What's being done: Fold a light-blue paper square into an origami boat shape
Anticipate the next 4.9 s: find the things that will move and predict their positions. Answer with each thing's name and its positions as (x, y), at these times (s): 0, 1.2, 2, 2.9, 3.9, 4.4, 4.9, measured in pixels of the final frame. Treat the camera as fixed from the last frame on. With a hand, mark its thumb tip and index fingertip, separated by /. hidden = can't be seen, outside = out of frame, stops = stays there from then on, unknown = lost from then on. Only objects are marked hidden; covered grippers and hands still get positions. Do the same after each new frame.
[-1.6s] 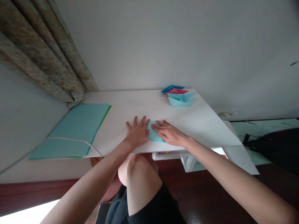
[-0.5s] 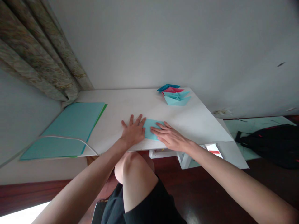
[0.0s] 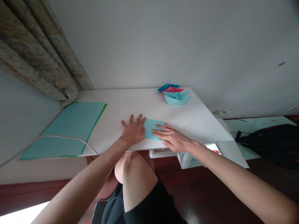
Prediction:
light-blue folded paper square: (151, 129) (152, 130) (148, 125) (147, 124) (146, 124) (144, 126) (143, 126)
left hand: (144, 128)/(145, 118) (143, 127)/(145, 118) (152, 133)/(157, 128) (152, 134)/(157, 134) (151, 137)/(156, 136) (156, 139)/(156, 132) (148, 137)/(151, 130)
right hand: (163, 141)/(152, 134) (157, 134)/(159, 132) (159, 133)/(154, 129) (161, 133)/(154, 129) (155, 131)/(153, 128) (155, 132)/(152, 120) (152, 131)/(155, 115)

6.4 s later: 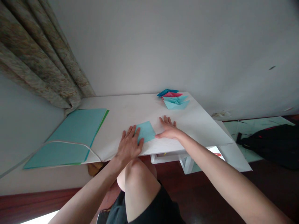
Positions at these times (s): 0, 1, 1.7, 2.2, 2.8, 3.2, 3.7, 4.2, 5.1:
light-blue folded paper square: (144, 133) (144, 133) (137, 134) (139, 132) stops
left hand: (141, 139)/(139, 128) (142, 139)/(135, 127) (141, 137)/(137, 134) (139, 136)/(137, 134) (142, 138)/(138, 129) (142, 140)/(146, 133) (143, 141)/(146, 134) (143, 139)/(142, 129) (140, 138)/(130, 128)
right hand: (155, 138)/(160, 118) (141, 132)/(155, 112) (129, 127)/(144, 109) unknown

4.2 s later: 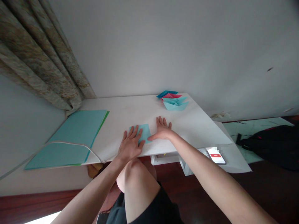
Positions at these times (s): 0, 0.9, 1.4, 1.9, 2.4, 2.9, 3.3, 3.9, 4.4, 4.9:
left hand: (143, 140)/(142, 129) (140, 139)/(131, 129) (141, 137)/(133, 127) (141, 137)/(133, 127) (138, 136)/(133, 126) (137, 136)/(138, 129) (144, 143)/(147, 139) (146, 143)/(152, 140) (148, 140)/(148, 142) (149, 142)/(147, 144)
right hand: (148, 140)/(156, 117) (140, 133)/(154, 115) (141, 131)/(157, 114) (135, 125)/(151, 111) (137, 127)/(151, 112) (148, 135)/(156, 119) (146, 130)/(155, 114) (145, 128)/(152, 112) unknown

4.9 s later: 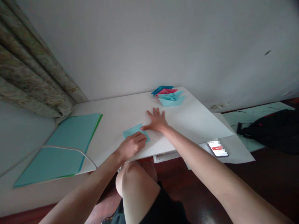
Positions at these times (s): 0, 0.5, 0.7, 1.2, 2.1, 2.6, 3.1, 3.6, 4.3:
left hand: (146, 142)/(144, 145) (145, 142)/(146, 144) (145, 141)/(147, 143) (145, 141)/(146, 143) (139, 146)/(143, 139) (138, 137)/(136, 129) (137, 137)/(138, 129) (137, 138)/(138, 130) (135, 134)/(135, 127)

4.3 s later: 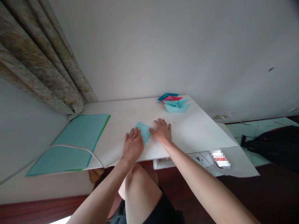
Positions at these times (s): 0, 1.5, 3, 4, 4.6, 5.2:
light-blue folded paper square: (142, 133) (143, 135) (148, 134) (152, 134) stops
left hand: (140, 136)/(140, 130) (149, 137)/(150, 133) (146, 133)/(145, 131) (145, 133)/(143, 126) (145, 133)/(142, 125) (152, 135)/(152, 127)
right hand: (150, 128)/(155, 121) (151, 127)/(159, 119) (146, 124)/(158, 116) (145, 127)/(157, 115) (156, 138)/(165, 121) (158, 138)/(166, 122)

